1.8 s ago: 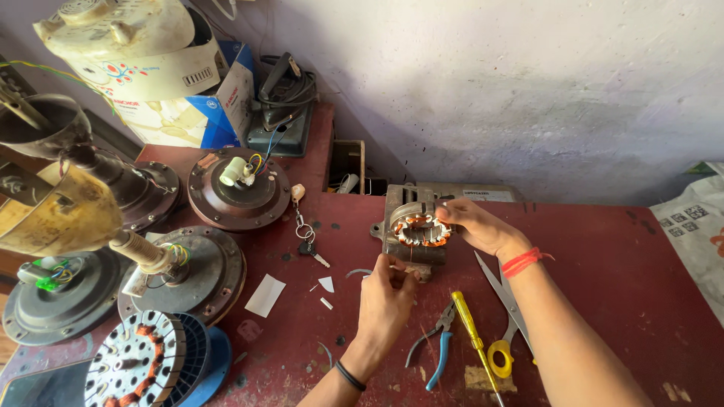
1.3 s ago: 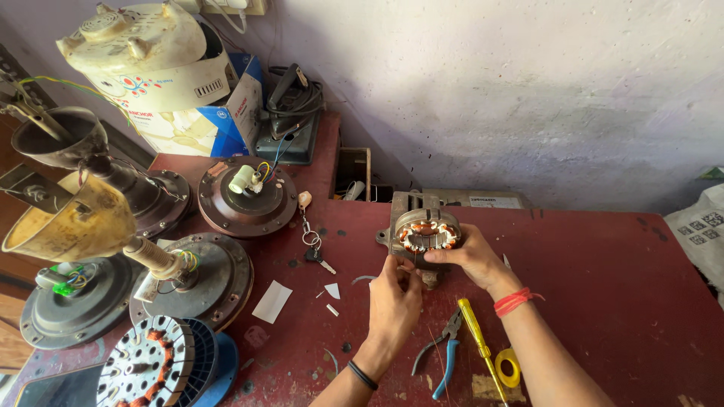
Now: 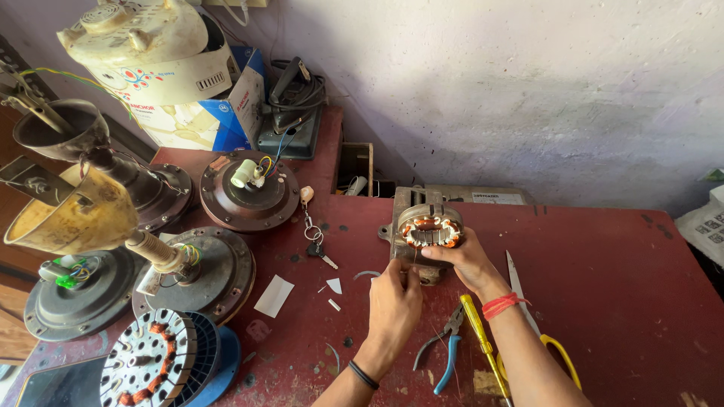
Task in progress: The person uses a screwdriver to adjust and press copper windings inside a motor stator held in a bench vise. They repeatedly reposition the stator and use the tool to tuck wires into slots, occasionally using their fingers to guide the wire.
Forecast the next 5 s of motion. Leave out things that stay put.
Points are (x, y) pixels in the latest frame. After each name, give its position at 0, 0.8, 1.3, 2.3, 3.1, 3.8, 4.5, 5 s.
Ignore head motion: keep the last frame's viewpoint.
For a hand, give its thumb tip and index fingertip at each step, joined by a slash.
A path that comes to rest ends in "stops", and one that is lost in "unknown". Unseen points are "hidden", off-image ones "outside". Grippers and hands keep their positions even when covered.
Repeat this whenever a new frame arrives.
yellow-handled screwdriver: (486, 347) (486, 347) (487, 343) (489, 334) (474, 232) (452, 227) (505, 278) (541, 290)
left hand: (412, 268)/(415, 277) (419, 247)/(414, 212) (423, 254)/(423, 220) (427, 252)/(428, 221) (431, 251)/(426, 220) (429, 252)/(427, 217) stops
right hand: (426, 253)/(422, 230) (426, 253)/(422, 231) (430, 250)/(430, 233) (484, 332)/(489, 327) (461, 222)/(477, 229) (439, 219)/(457, 226) (500, 266)/(514, 274) (541, 273)/(547, 277)

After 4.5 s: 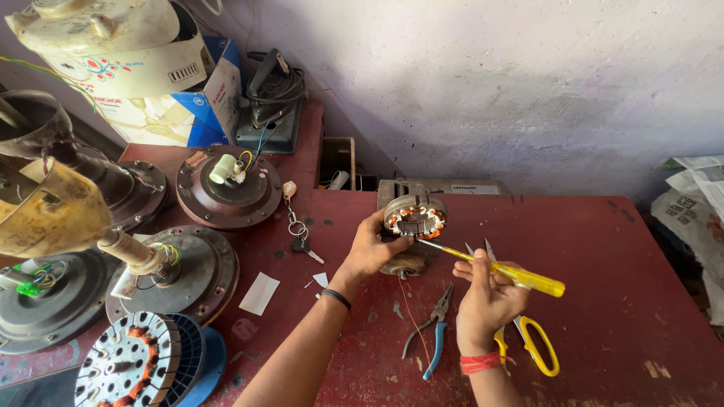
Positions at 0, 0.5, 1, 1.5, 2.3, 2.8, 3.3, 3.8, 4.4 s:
yellow-handled screwdriver: (489, 265) (522, 275) (465, 318) stops
left hand: (411, 242)/(410, 210) (408, 242)/(408, 213) (405, 242)/(403, 221) (404, 239)/(403, 219) (402, 244)/(401, 223) (408, 231)/(405, 216) (412, 233)/(409, 205) (410, 236)/(411, 201) (400, 239)/(376, 210)
right hand: (482, 255)/(495, 261) (519, 259)/(525, 263) (449, 257)/(470, 224) (412, 242)/(419, 211) (412, 246)/(416, 216) (419, 236)/(424, 203) (419, 233)/(425, 203) (418, 232)/(423, 199) (410, 236)/(415, 211)

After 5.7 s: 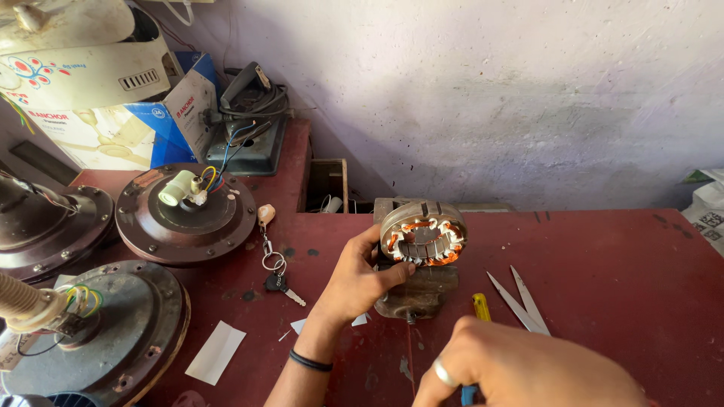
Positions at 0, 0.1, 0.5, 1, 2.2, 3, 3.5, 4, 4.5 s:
loose copper wire strand: (411, 360) (414, 349) (421, 334) (431, 334) (435, 339) (428, 339) (421, 346) (425, 350) (426, 351)
left hand: (414, 269)/(415, 234) (413, 270)/(416, 232) (413, 269)/(414, 234) (415, 272)/(414, 237) (425, 271)/(417, 229) (423, 272)/(418, 233) (387, 270)/(416, 229) stops
right hand: outside (442, 378)/(417, 369) (424, 318)/(415, 305) (436, 278)/(427, 241) (445, 278)/(438, 251) (418, 269)/(426, 260) (413, 261)/(414, 251) (411, 280)/(424, 267) (416, 292)/(414, 275)

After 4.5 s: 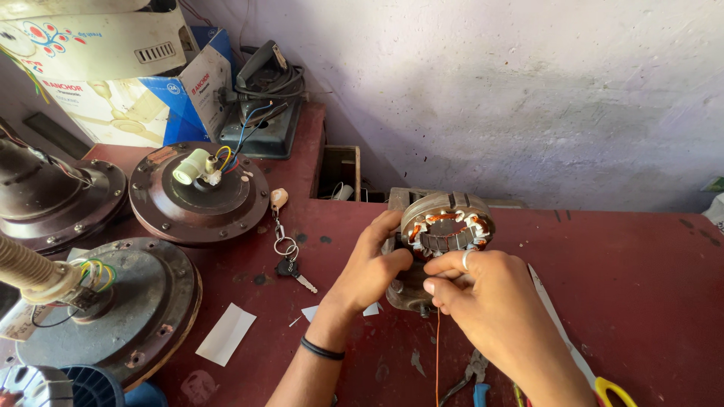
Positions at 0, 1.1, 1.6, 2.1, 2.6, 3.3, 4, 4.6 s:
loose copper wire strand: (438, 345) (425, 348) (425, 348) (413, 355) (423, 358) stops
left hand: (404, 258)/(420, 224) (439, 256)/(436, 227) (429, 260)/(429, 218) (437, 288)/(405, 299) (428, 247)/(405, 272) (428, 259)/(409, 273) (431, 265)/(409, 273) (440, 298)/(446, 241)
right hand: (429, 285)/(428, 268) (480, 259)/(488, 228) (443, 263)/(445, 227) (440, 261)/(442, 230) (445, 256)/(447, 230) (439, 261)/(437, 229) (442, 258)/(449, 226) (442, 260)/(445, 228)

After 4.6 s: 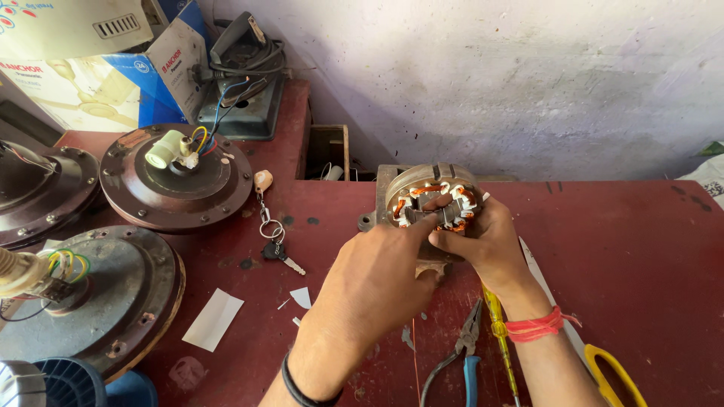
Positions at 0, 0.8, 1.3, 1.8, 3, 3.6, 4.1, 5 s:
loose copper wire strand: (414, 337) (411, 333) (390, 335) (406, 333) stops
left hand: (430, 275)/(435, 217) (416, 269)/(400, 263) (402, 273)/(385, 279) (435, 237)/(424, 188) (421, 237)/(423, 192) (413, 238)/(419, 189) (419, 240)/(420, 194) (424, 239)/(422, 206)
right hand: (432, 238)/(435, 205) (429, 237)/(432, 205) (430, 238)/(429, 206) (436, 236)/(434, 202) (437, 236)/(436, 204) (433, 239)/(432, 200) (434, 238)/(434, 193) (490, 266)/(497, 237)

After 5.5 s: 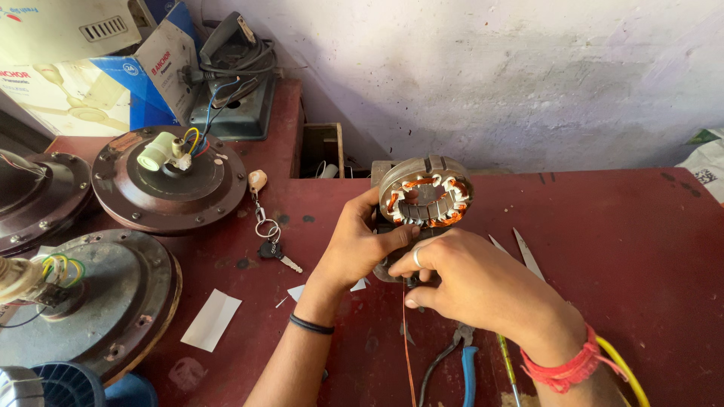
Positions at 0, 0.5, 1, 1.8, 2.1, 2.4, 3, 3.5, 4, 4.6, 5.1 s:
loose copper wire strand: (405, 328) (385, 335) (377, 363) (398, 327) (398, 327) (398, 327) (398, 327) (382, 349) (401, 320) (448, 299) (430, 313)
right hand: (415, 299)/(393, 270) (398, 329)/(408, 334) (394, 382)/(387, 372) (421, 234)/(421, 197) (427, 233)/(425, 191) (427, 228)/(423, 192) (437, 293)/(412, 270) (386, 336)/(388, 336) (417, 272)/(395, 253) (456, 289)/(454, 275) (452, 213)/(447, 199)

